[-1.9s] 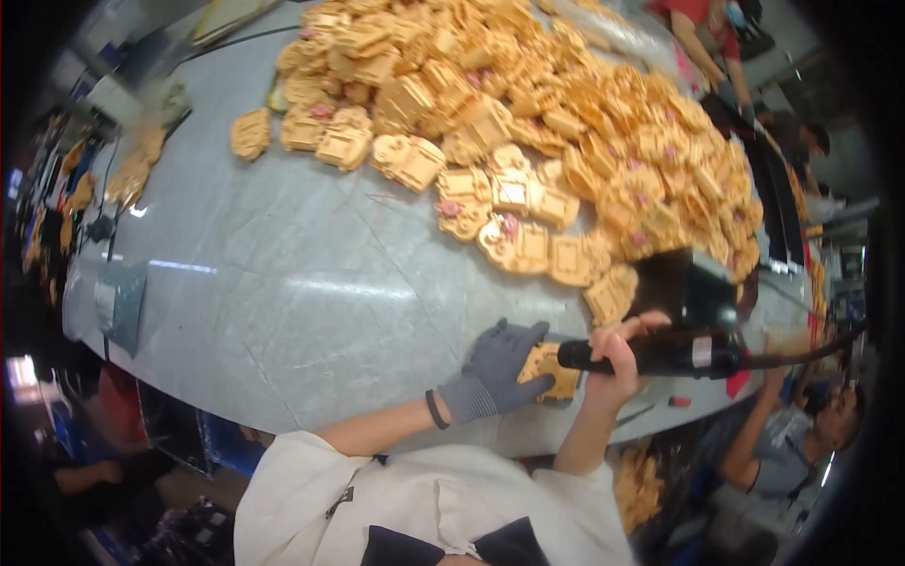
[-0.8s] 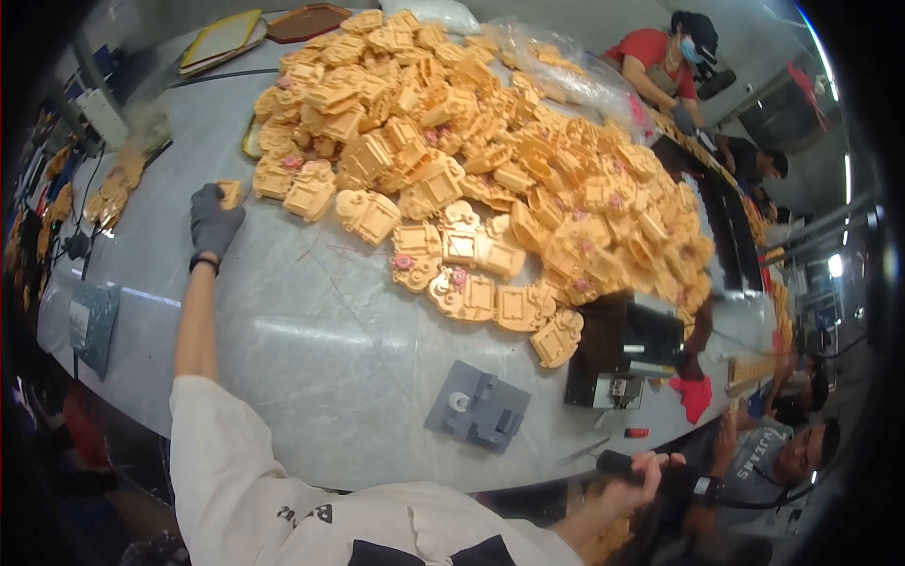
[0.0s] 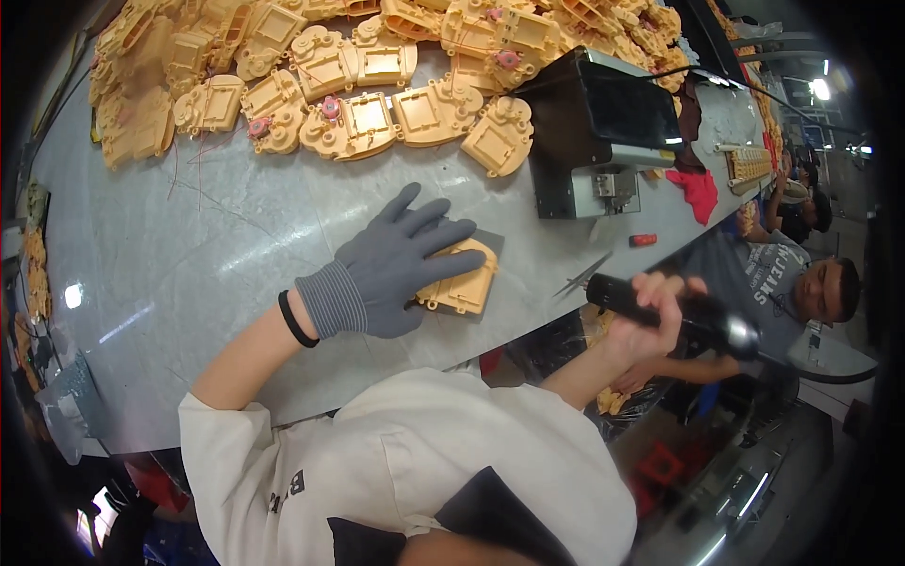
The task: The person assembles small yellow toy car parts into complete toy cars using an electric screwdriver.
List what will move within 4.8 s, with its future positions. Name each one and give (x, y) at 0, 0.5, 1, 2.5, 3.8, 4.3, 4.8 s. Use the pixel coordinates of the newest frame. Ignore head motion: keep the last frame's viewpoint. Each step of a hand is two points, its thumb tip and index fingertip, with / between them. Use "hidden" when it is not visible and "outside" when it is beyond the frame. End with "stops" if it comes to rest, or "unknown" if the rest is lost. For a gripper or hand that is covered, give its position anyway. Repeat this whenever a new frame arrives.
black electric screwdriver: (673, 313) (697, 209) (693, 282) (706, 189) (548, 211) (519, 238) (682, 199)
yellow toy car part: (457, 277) (414, 281) (418, 269) (425, 268) (443, 267) (442, 270) (454, 279)
left hand: (416, 304)/(476, 264) (426, 320)/(409, 250) (415, 305)/(393, 241) (416, 304)/(402, 228) (435, 308)/(416, 232) (434, 305)/(415, 229) (434, 324)/(441, 262)
right hand: (669, 294)/(695, 272) (666, 184)/(690, 180) (685, 250)/(710, 239) (661, 158)/(684, 152) (453, 208)/(498, 158) (440, 230)/(506, 188) (651, 163)/(695, 124)

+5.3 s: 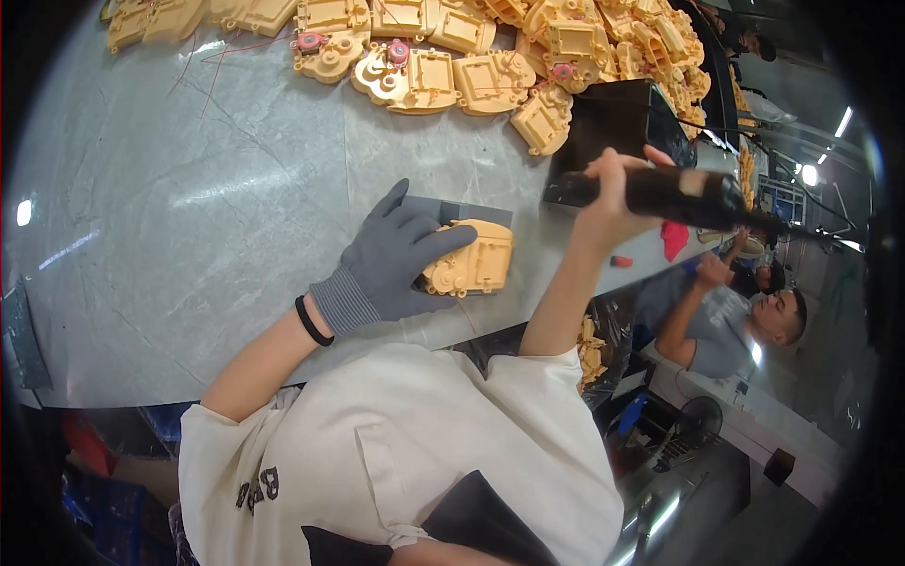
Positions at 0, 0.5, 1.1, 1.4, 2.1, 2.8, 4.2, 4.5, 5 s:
black electric screwdriver: (651, 194) (621, 170) (590, 118) (618, 126) (623, 136) (687, 286) (630, 297) (633, 299) (635, 314)
left hand: (446, 296)/(469, 230) (451, 292)/(467, 217) (453, 288)/(467, 219) (453, 288)/(467, 219) (455, 291)/(468, 221) (467, 272)/(464, 186) (459, 355)/(472, 324) (457, 354)/(464, 329) (457, 347)/(464, 323)
right hand: (607, 154)/(648, 145) (574, 149)/(604, 139) (550, 116)/(573, 99) (572, 125)/(592, 109) (580, 127)/(602, 111) (690, 271)/(703, 261) (642, 320)/(677, 232) (649, 320)/(681, 235) (650, 338)/(685, 261)

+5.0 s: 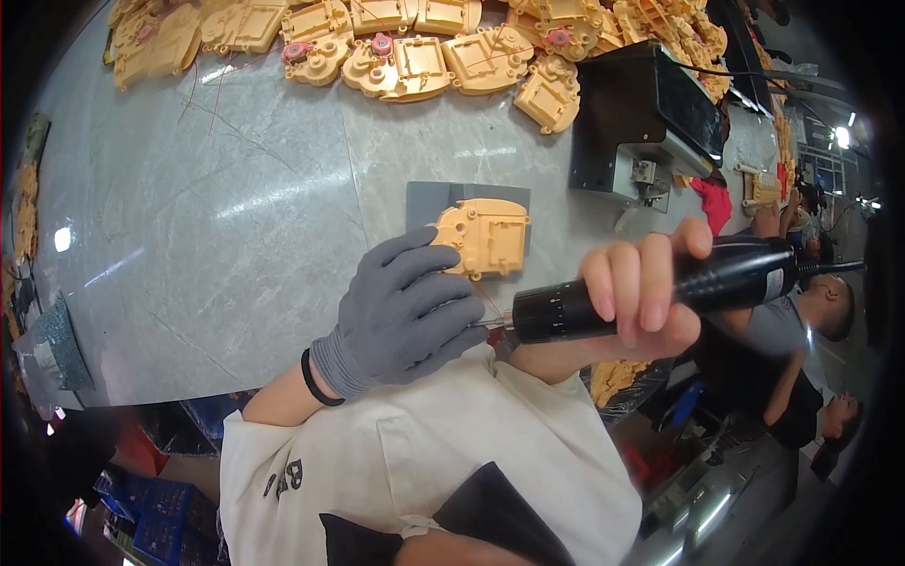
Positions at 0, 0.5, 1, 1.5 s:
black electric screwdriver: (655, 289) (659, 338) (614, 338) (605, 321)
yellow toy car part: (481, 238) (483, 240) (501, 211) (500, 209)
left hand: (471, 334)/(474, 309) (465, 279)/(479, 205) (490, 255)/(495, 184) (489, 257)/(494, 184)
right hand: (675, 317)/(709, 221) (652, 362)/(725, 287) (550, 331)/(632, 295) (543, 312)/(612, 278)

